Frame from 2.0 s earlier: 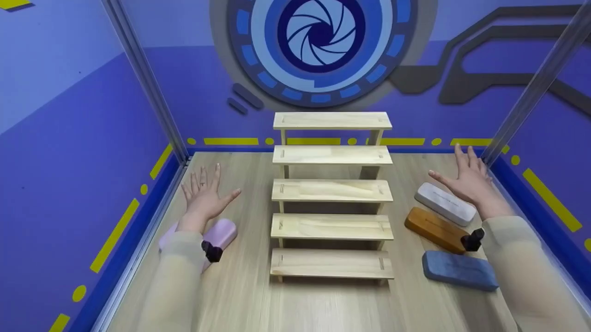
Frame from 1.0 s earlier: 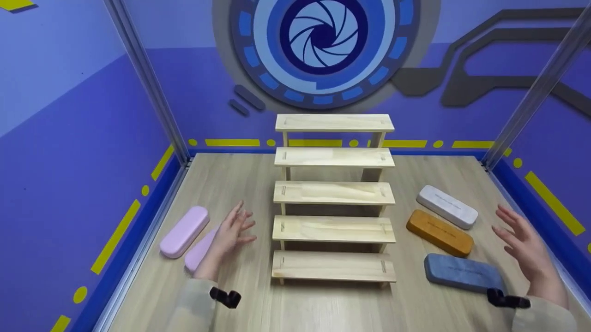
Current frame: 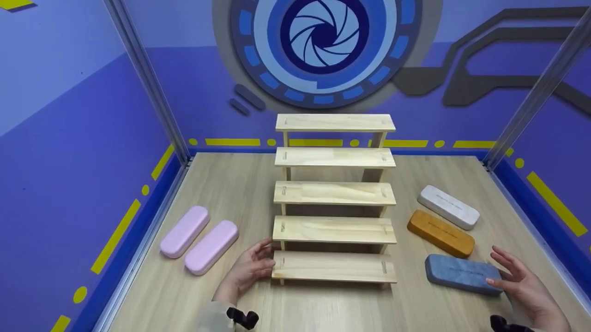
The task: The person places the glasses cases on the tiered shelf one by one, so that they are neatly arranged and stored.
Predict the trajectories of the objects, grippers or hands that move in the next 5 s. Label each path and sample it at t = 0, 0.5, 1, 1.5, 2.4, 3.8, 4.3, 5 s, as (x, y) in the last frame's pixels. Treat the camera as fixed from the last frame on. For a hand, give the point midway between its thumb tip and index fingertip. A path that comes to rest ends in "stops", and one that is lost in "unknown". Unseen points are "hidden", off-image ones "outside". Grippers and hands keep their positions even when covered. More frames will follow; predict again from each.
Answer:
blue glasses case: (464, 274) (464, 274) (465, 274) (465, 274) (468, 270) (467, 213) (460, 179) (437, 139)
right hand: (491, 261) (484, 270) (486, 278) (486, 280) (490, 268) (496, 222) (491, 188) (466, 145)

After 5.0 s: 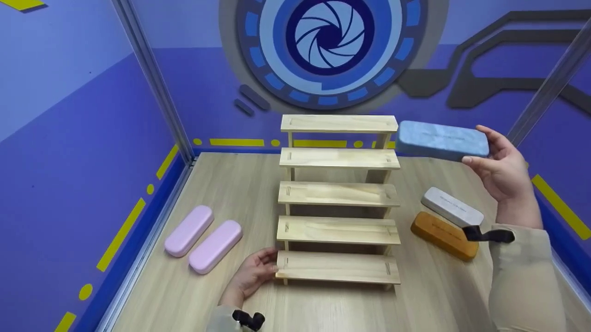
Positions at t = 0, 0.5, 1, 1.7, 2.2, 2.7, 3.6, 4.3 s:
blue glasses case: (442, 141) (414, 117) (385, 105) (348, 110) (342, 114) stops
right hand: (471, 147) (442, 121) (411, 106) (371, 107) (365, 112) (366, 116) (368, 118) (387, 117)

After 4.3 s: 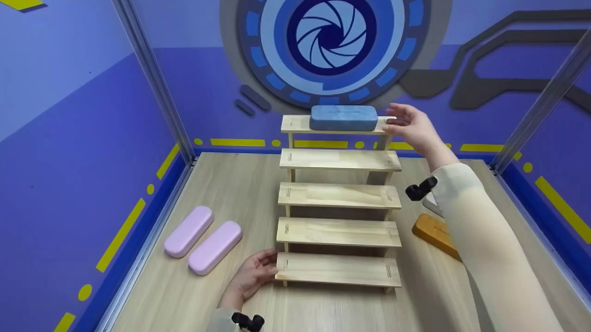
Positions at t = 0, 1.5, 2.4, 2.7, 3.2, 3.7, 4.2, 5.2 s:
orange glasses case: (438, 234) (438, 234) (438, 234) (438, 234) (438, 234) (447, 238) (446, 238) (460, 240)
right hand: (389, 119) (455, 170) (473, 218) (475, 227) (472, 236) (469, 243) (466, 248) (471, 243)

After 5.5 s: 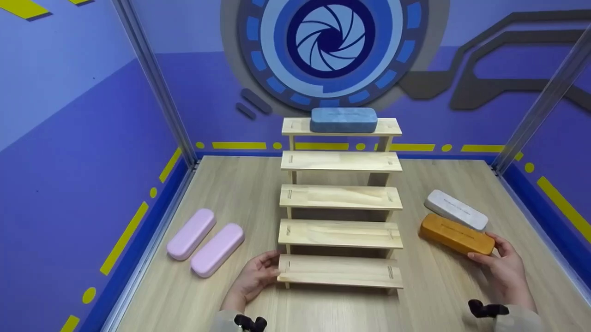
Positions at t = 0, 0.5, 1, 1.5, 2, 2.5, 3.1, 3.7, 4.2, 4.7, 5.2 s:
orange glasses case: (457, 235) (460, 225) (466, 210) (467, 197) (461, 183) (449, 171) (423, 160) (391, 155) (363, 153) (347, 154) (345, 155)
right hand: (476, 242) (480, 235) (489, 222) (493, 211) (487, 196) (474, 184) (448, 172) (415, 162) (386, 157) (370, 156) (368, 156)

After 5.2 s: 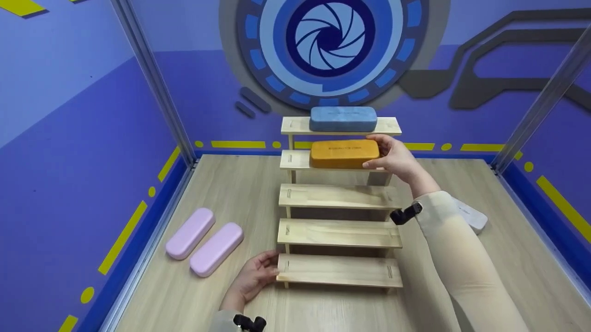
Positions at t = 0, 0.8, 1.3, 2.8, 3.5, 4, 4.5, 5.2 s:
white glasses case: (471, 216) (471, 216) (471, 216) (471, 216) (471, 216) (471, 216) (471, 216) (453, 207)
right hand: (367, 155) (367, 157) (370, 158) (420, 165) (452, 174) (466, 185) (474, 196) (476, 217)

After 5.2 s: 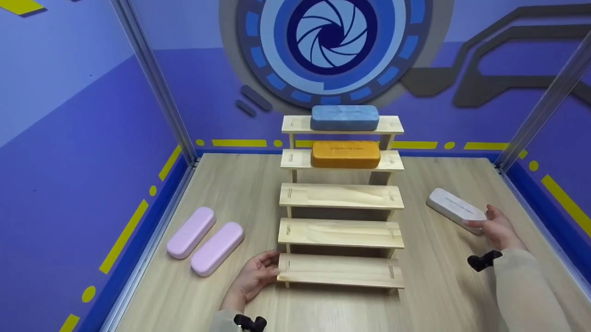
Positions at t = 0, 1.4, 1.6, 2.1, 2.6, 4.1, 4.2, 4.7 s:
white glasses case: (456, 210) (455, 209) (454, 208) (456, 202) (463, 195) (463, 183) (462, 182) (441, 181)
right hand: (479, 217) (472, 218) (473, 217) (474, 214) (484, 208) (492, 196) (490, 194) (471, 190)

